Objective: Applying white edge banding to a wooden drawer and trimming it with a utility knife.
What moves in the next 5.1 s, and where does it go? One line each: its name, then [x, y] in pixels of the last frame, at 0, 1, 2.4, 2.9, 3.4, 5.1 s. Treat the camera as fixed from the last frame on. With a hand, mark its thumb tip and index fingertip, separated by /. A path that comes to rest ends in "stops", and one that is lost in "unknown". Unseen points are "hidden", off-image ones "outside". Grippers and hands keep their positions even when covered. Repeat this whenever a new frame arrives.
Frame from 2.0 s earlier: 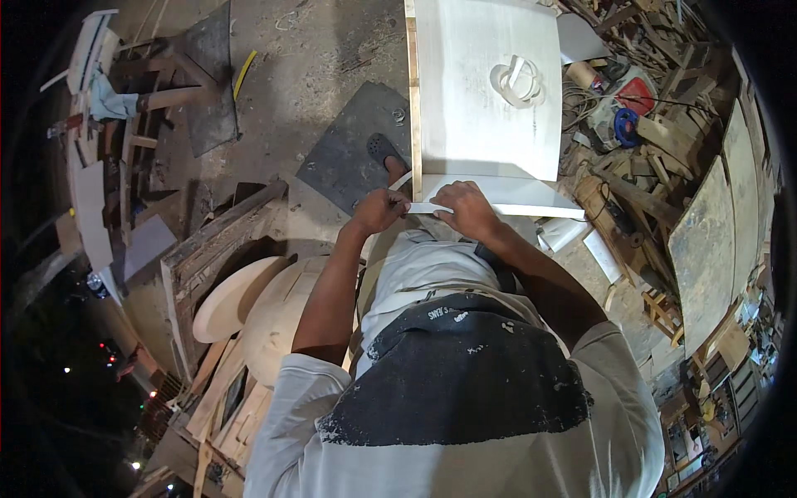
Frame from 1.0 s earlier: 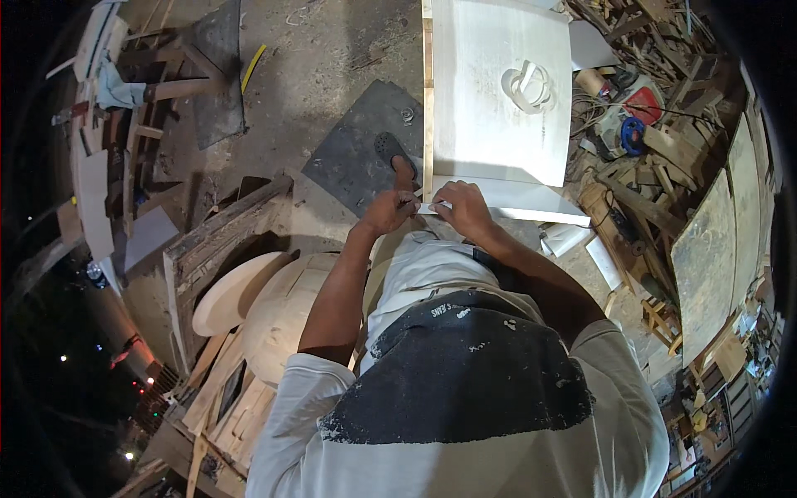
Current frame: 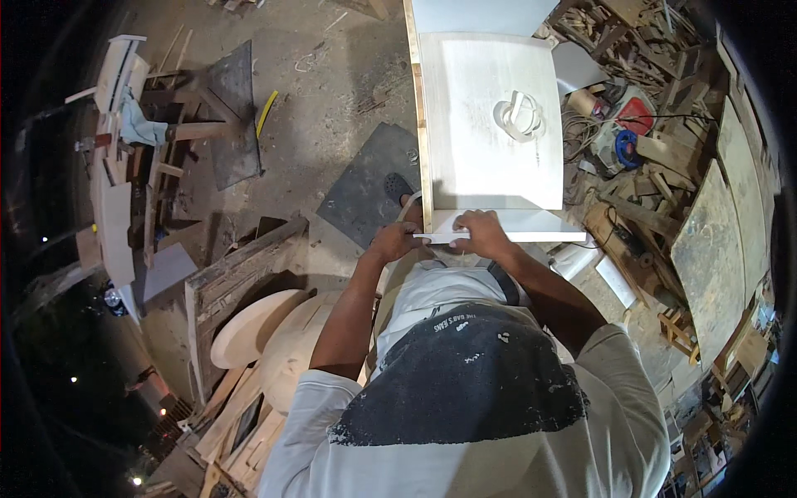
white edge banding strip: [436, 237] [433, 230] [455, 231] [455, 226] [420, 228] hidden
left hand: [425, 243]/[419, 238] [426, 236]/[412, 240] [430, 233]/[418, 234] [435, 226]/[421, 227] [382, 231]/[378, 218] [221, 138]/[224, 142]
right hand: [454, 247]/[459, 230] [443, 266]/[438, 239] [583, 232]/[574, 230] [582, 222]/[576, 223] [560, 170]/[572, 168] [249, 25]/[253, 27]

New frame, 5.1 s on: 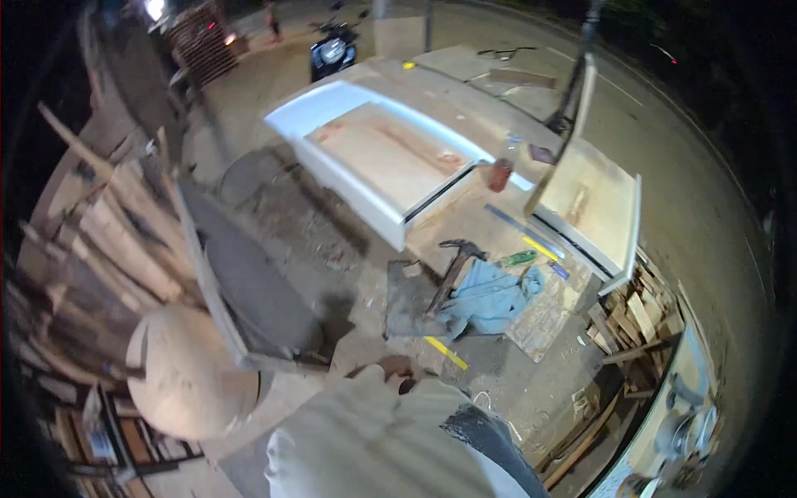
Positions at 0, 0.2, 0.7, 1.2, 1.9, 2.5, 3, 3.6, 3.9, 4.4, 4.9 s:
red utility knife: hidden hidden hidden hidden [367, 58] [367, 58] [369, 61] [337, 45] [248, 97] [210, 276] [221, 391]
left hand: [414, 376]/[410, 373] [381, 375]/[374, 369] [322, 317]/[326, 320] [275, 173]/[278, 175] [345, 99]/[348, 96] [403, 81]/[406, 86] [383, 79]/[383, 76] [363, 70]/[369, 73] [278, 139]/[286, 136] [266, 268]/[276, 284] [329, 416]/[335, 427]
right hand: [511, 451]/[509, 450] [498, 421]/[496, 419] [425, 264]/[422, 267] [418, 163]/[418, 168] [347, 124]/[350, 125] [344, 129]/[346, 135] [344, 130]/[345, 136] [318, 114]/[326, 118] [280, 140]/[295, 142] [239, 289]/[245, 301] [228, 398]/[230, 400]

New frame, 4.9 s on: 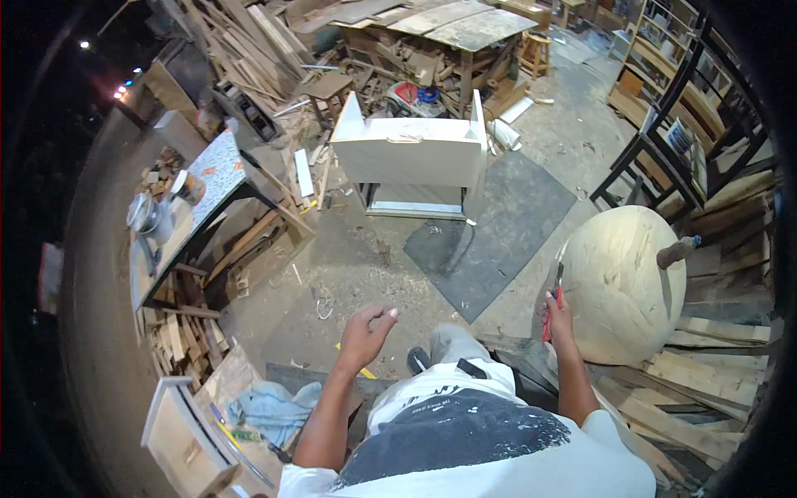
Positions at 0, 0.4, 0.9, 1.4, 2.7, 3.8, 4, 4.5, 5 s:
white edge banding strip: [471, 223] [471, 223] [471, 223] [494, 215] [502, 194] [504, 214] [494, 208] [450, 192] [387, 184]
red utility knife: [553, 303] [547, 255] [550, 172] [539, 148] [487, 139] [503, 150] [491, 135] [426, 97] [335, 91]
left hand: [393, 320]/[391, 308] [424, 225]/[429, 211] [464, 164]/[465, 165] [482, 163]/[481, 166] [488, 154]/[490, 161] [486, 172]/[492, 175] [478, 158]/[482, 159] [438, 125]/[428, 126] [355, 128]/[361, 132]
right hand: [547, 296]/[547, 294] [548, 249]/[544, 255] [551, 173]/[548, 179] [539, 151]/[539, 159] [495, 142]/[494, 141] [510, 151]/[512, 151] [498, 141]/[500, 143] [434, 119]/[436, 122] [349, 115]/[353, 115]

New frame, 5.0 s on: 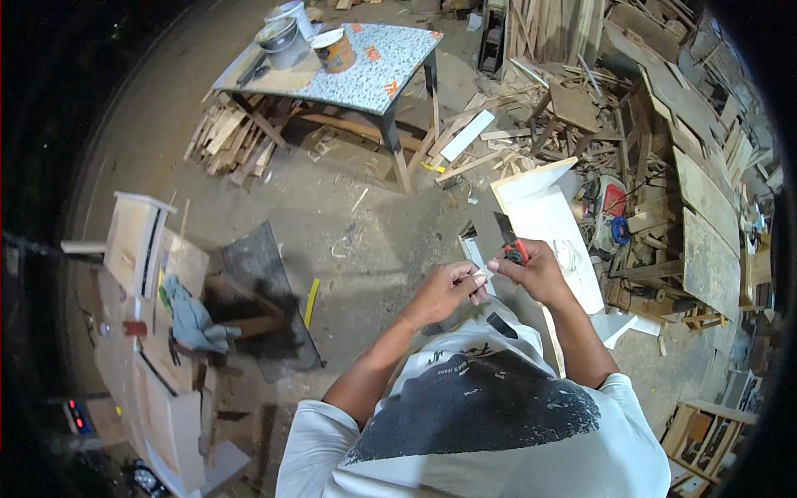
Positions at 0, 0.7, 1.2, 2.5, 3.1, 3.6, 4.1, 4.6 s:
white edge banding strip: [481, 271] [521, 220] [513, 275] [502, 250] [502, 249] [511, 245] [521, 184] [565, 94]
red utility knife: [513, 243] [642, 294] [576, 442] [554, 397] [555, 398] [568, 393] [617, 232] [592, 110]
left hand: [482, 279]/[483, 285] [421, 172]/[413, 177] [458, 165]/[458, 163] [444, 132]/[448, 130] [444, 130]/[449, 131] [438, 126]/[442, 127] [470, 111]/[474, 103] [562, 85]/[563, 97]
right hand: [495, 264]/[499, 266] [632, 286]/[632, 292] [569, 428]/[570, 433] [549, 387]/[548, 390] [549, 387]/[548, 389] [566, 383]/[564, 385] [599, 214]/[598, 218] [569, 99]/[570, 100]

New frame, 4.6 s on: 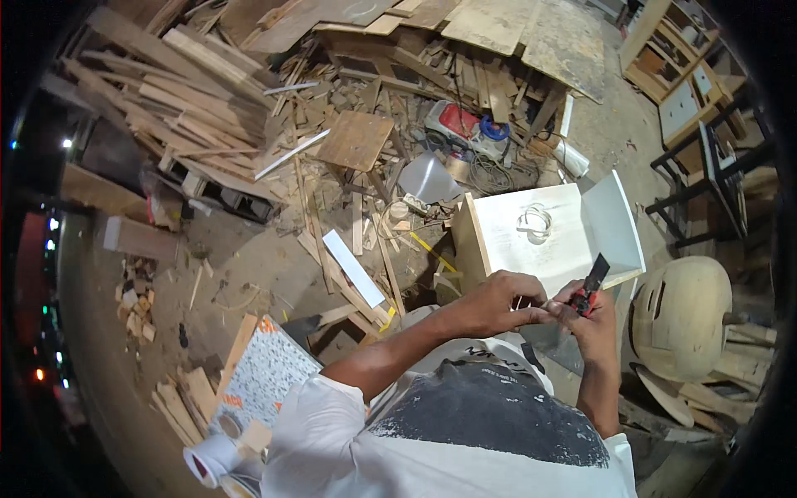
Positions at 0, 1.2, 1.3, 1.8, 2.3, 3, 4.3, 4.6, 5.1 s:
white edge banding strip: [545, 308] [516, 241] [502, 250] [477, 281] [479, 290] stops
red utility knife: [587, 290] [515, 381] [508, 386] [507, 392] [508, 396] [515, 391] stops
left hand: [548, 319]/[543, 307] [513, 125]/[513, 131] [494, 139]/[494, 142] [454, 190]/[454, 191] stops
right hand: [554, 306]/[557, 307] [502, 371]/[501, 377] [497, 381]/[495, 388] [491, 392]/[494, 400] [494, 393]/[495, 400] [504, 388]/[502, 395] stops

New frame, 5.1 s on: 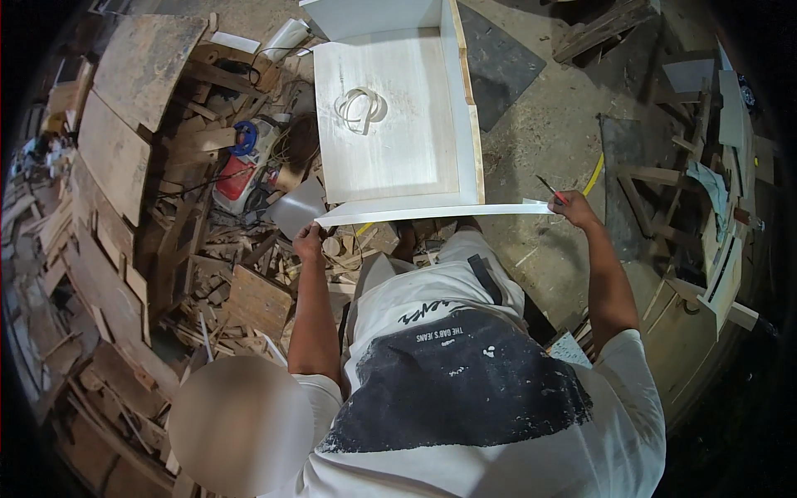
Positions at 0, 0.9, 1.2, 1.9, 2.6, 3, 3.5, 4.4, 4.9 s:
white edge banding strip: [433, 212] [433, 211] [431, 211] [441, 211] [446, 210] [444, 211] [444, 212] [449, 212] [414, 215]
red utility knife: [555, 194] [552, 192] [551, 192] [552, 192] [551, 192] [552, 193] [551, 193] [551, 191] [494, 200]
left hand: [315, 222]/[316, 223] [314, 223]/[316, 223] [314, 222]/[315, 222] [338, 220]/[337, 212] [436, 214]/[438, 205] [467, 218]/[468, 205] [467, 219]/[468, 205] [442, 209]/[441, 208] [467, 232]/[466, 205]
right hand: [549, 208]/[554, 208] [546, 206]/[551, 206] [546, 205]/[551, 205] [546, 206]/[551, 205] [545, 205]/[551, 205] [546, 204]/[550, 206] [545, 204]/[549, 206] [545, 204]/[547, 200] [475, 209]/[492, 190]

